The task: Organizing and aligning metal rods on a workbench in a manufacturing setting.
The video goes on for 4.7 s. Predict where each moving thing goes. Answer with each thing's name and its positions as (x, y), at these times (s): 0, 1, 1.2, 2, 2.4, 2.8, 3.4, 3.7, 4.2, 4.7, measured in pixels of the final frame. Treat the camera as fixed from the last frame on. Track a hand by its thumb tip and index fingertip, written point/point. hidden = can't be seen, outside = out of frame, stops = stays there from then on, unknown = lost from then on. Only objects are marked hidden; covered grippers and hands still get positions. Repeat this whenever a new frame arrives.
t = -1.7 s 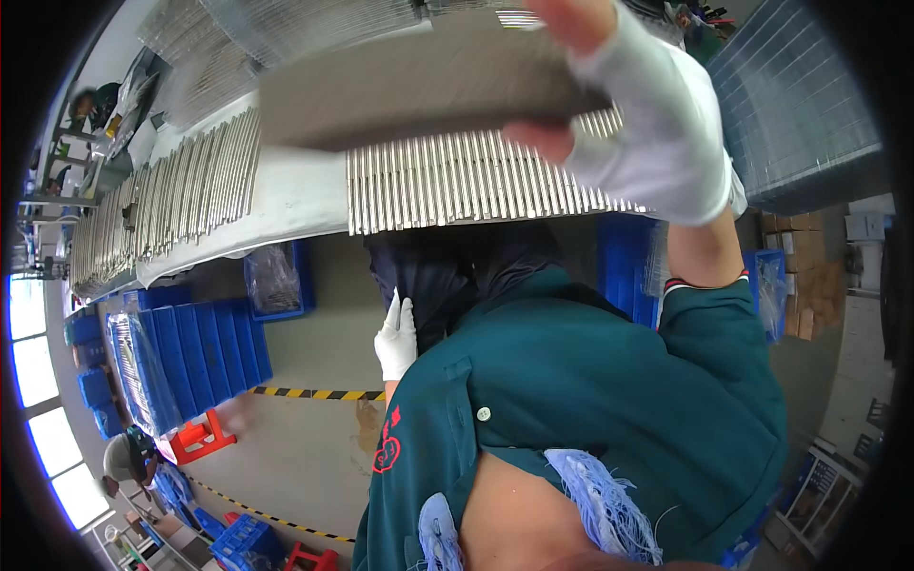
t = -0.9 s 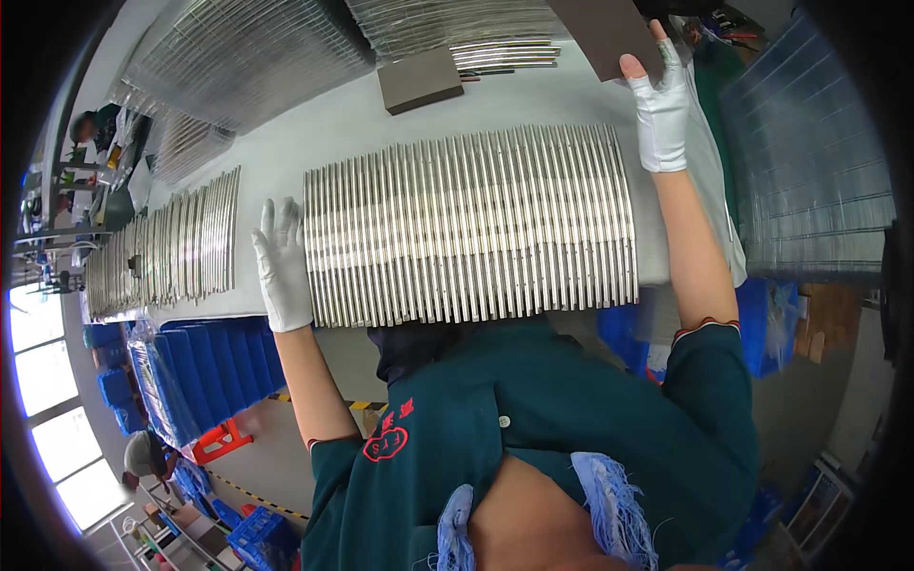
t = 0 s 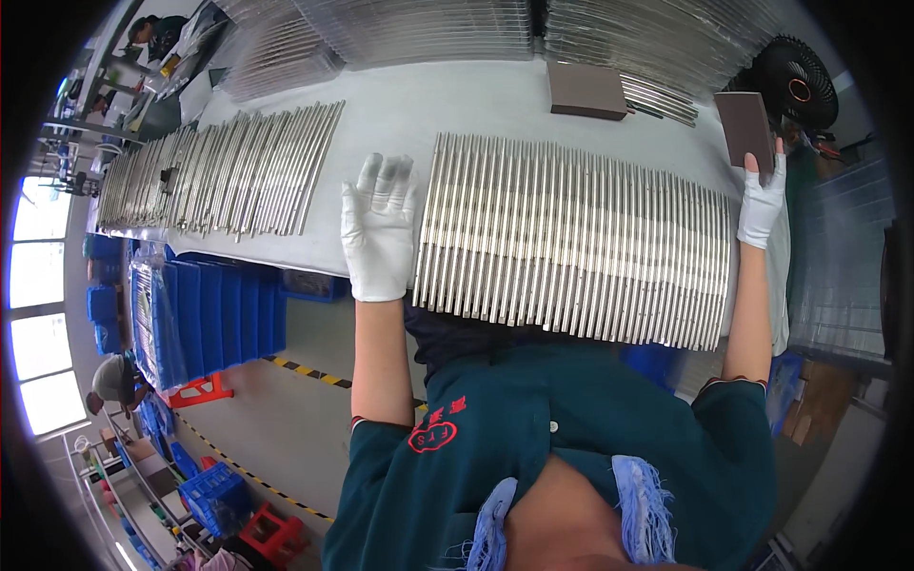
left hand: (338, 185)/(374, 157) (370, 182)/(411, 158) (373, 188)/(412, 163) (491, 332)/(473, 239) (508, 335)/(490, 240) (476, 321)/(437, 234) (477, 331)/(437, 242) (504, 333)/(468, 236) (513, 342)/(494, 248) (531, 347)/(520, 252)

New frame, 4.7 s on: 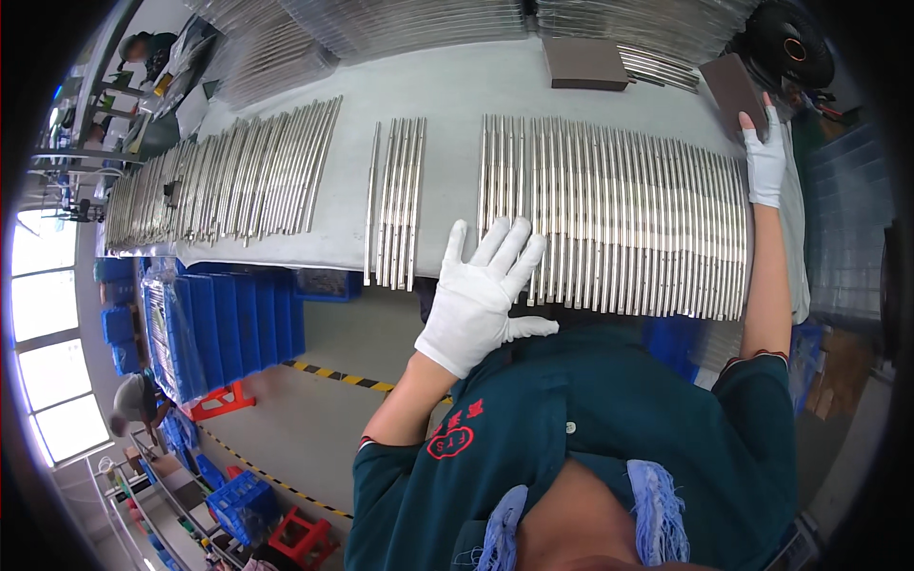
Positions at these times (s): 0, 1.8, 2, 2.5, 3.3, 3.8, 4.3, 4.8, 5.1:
row of shiny metal rods: (586, 214) (590, 218) (590, 217) (585, 218) (579, 220) (560, 213) (582, 217) (584, 214) (592, 214)
left hand: (551, 328)/(532, 231) (566, 332)/(568, 242) (548, 327)/(530, 231) unknown

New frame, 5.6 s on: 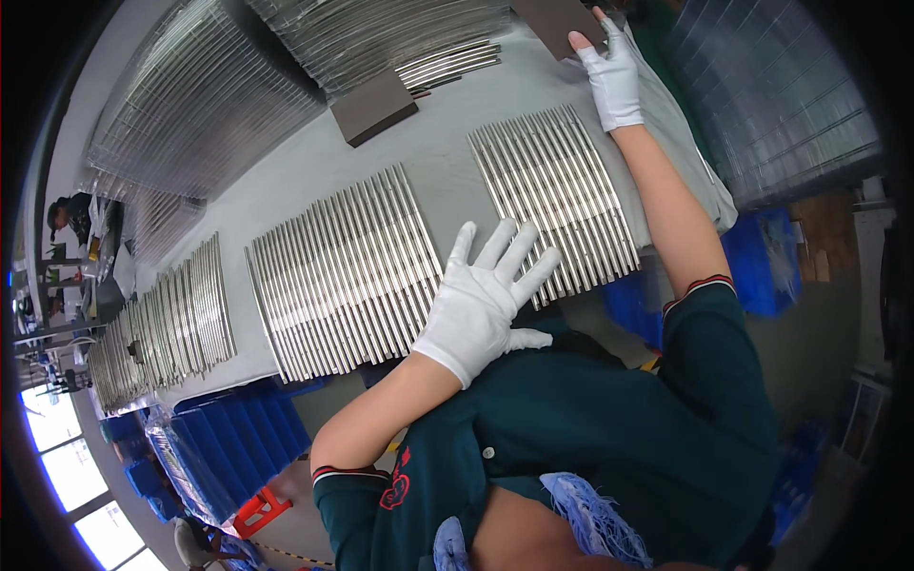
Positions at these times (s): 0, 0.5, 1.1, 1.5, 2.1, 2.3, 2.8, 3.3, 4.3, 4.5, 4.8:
brown sanding block: (557, 24) (567, 26) (568, 29) (568, 28) (581, 26) (580, 28) (583, 29) (589, 34) (578, 33) (573, 35) (552, 58)
left hand: (545, 338)/(547, 246) (528, 348)/(537, 261) (554, 334)/(569, 250) (525, 345)/(535, 259) (616, 335)/(645, 251) (598, 344)/(622, 259) (606, 335)/(626, 248) (561, 342)/(579, 263) (566, 285)/(570, 223) (567, 282)/(566, 224) (583, 296)/(565, 233)
right hand: (571, 37)/(594, 14) (578, 34)/(599, 13) (576, 34)/(597, 11) (578, 33)/(599, 13) (590, 26)/(602, 12) (592, 22)/(599, 13) (591, 22)/(595, 12) (594, 26)/(598, 13) (584, 29)/(592, 11) (579, 33)/(593, 12) (578, 69)/(580, 25)

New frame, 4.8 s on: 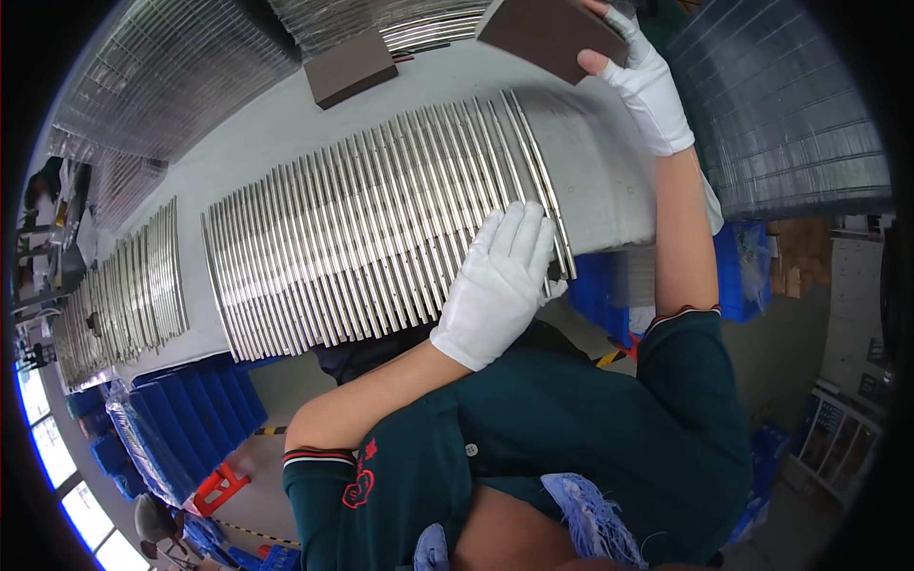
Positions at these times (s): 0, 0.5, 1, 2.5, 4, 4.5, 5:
brown sanding block: (551, 36) (532, 136) (439, 64) (465, 54) (373, 81) (420, 68) (427, 73)
left hand: (555, 287)/(542, 220) (566, 287)/(546, 220) (557, 285)/(553, 218) (561, 329)/(596, 266) (505, 335)/(525, 261) (518, 333)/(550, 271) (531, 322)/(560, 259)
right hand: (579, 50)/(587, 8) (565, 148)/(536, 100) (477, 73)/(459, 23) (517, 53)/(472, 66) (424, 69)/(389, 93) (468, 63)/(430, 82) (479, 66)/(443, 82)

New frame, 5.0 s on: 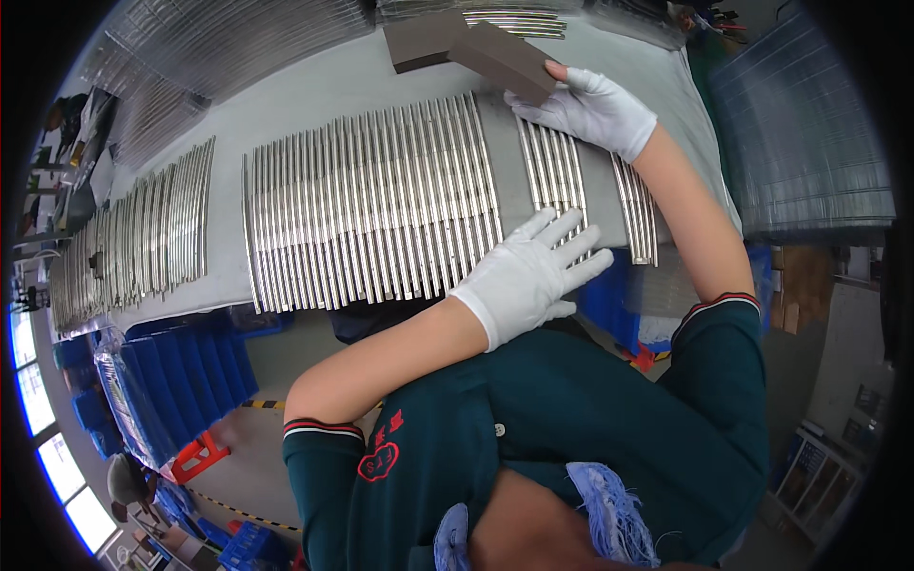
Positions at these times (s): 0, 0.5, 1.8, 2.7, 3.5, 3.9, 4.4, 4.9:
brown sanding block: (503, 60) (420, 60) (426, 52) (477, 83) (493, 118) (482, 135) (363, 72) (389, 54)
row of shiny metal rods: (426, 203) (416, 202) (431, 200) (408, 203) stops
left hand: (568, 308)/(604, 250) (504, 307)/(515, 233) (522, 307)/(536, 233) (485, 282)/(487, 227) (493, 287)/(489, 250) (501, 289)/(486, 258) (495, 291)/(481, 253) (464, 272)/(473, 229)
right hand: (555, 64)/(514, 72) (478, 51)/(438, 68) (483, 48)/(444, 67) (503, 101)/(500, 45) (530, 141)/(497, 83) (525, 143)/(480, 99) (389, 84)/(383, 45) (420, 57)/(416, 14)

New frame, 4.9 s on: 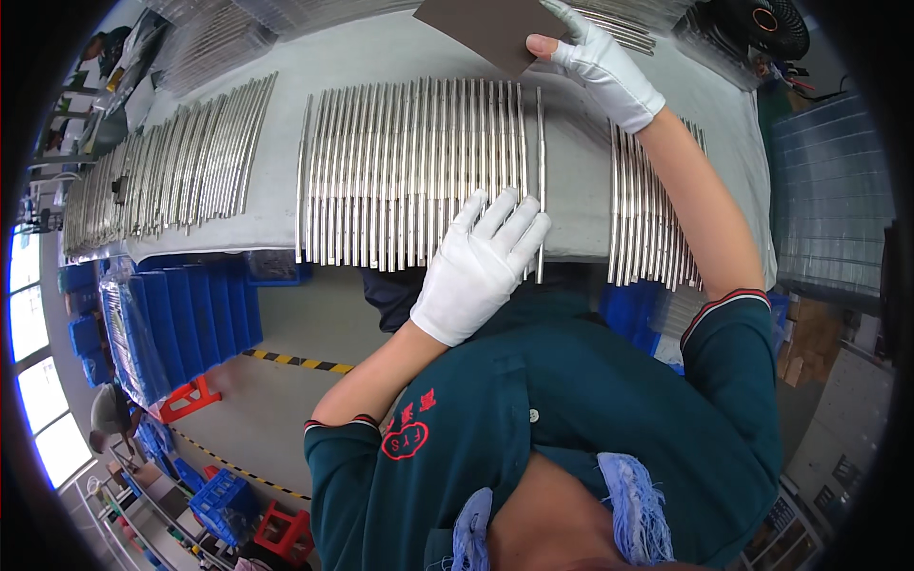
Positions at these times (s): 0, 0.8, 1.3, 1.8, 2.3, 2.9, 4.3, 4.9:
brown sanding block: (488, 27) (570, 134) (467, 46) (436, 50) (513, 51) (501, 44) (411, 41) (485, 18)
left hand: (518, 258)/(538, 218) (548, 294)/(549, 240) (547, 300)/(548, 239) (533, 294)/(528, 220) (553, 313)/(583, 275) (544, 315)/(574, 270) (473, 296)/(487, 242) (444, 293)/(432, 229)
right hand: (526, 37)/outside (606, 155)/(569, 100) (511, 49)/(493, 27) (490, 46)/(450, 57) (567, 53)/(526, 70) (556, 45)/(514, 57) (458, 32)/(425, 52) (536, 18)/(490, 37)

